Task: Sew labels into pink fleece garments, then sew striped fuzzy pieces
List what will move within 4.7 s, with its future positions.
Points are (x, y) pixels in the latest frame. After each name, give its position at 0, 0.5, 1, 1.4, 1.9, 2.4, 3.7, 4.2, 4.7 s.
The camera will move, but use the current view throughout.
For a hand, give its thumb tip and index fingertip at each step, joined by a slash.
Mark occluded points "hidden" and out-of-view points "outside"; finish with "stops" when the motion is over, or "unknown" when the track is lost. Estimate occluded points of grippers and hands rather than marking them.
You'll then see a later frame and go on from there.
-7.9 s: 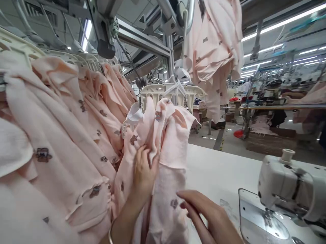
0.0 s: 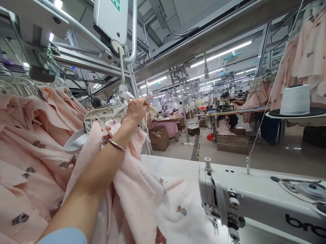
pink fleece garment: (140, 193) (140, 193) (140, 193) (140, 193) (140, 193) (140, 193) (156, 203) stops
left hand: (147, 105)/(149, 105) outside outside outside outside outside (217, 241)/outside (217, 241)/outside outside

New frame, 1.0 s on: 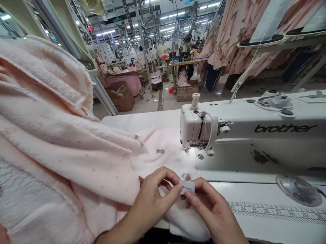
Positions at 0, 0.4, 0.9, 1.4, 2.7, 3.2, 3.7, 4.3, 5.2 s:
pink fleece garment: (87, 156) (87, 156) (87, 156) (87, 156) (137, 159) (138, 157) (136, 158) (135, 158) (133, 152)
small white label: (187, 186) (192, 188) (193, 189) (190, 186) (191, 164) (191, 165) hidden hidden hidden
left hand: (182, 188)/(179, 190) (191, 189)/(187, 184) (194, 184)/(188, 186) (187, 178)/(182, 184) (189, 162)/(189, 166) (188, 162)/(187, 166) (189, 182)/(195, 170) (186, 182)/(195, 170) (184, 173)/(191, 162)
right hand: (189, 190)/(187, 195) (197, 189)/(199, 201) (199, 185)/(201, 197) (201, 186)/(199, 190) (197, 179)/(196, 169) (199, 178)/(196, 169) (199, 178)/(198, 169) (200, 179)/(198, 168) (195, 170)/(192, 161)

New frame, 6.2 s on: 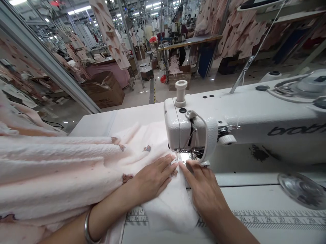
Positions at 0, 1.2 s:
left hand: (171, 179)/(179, 166) (171, 169)/(177, 158)

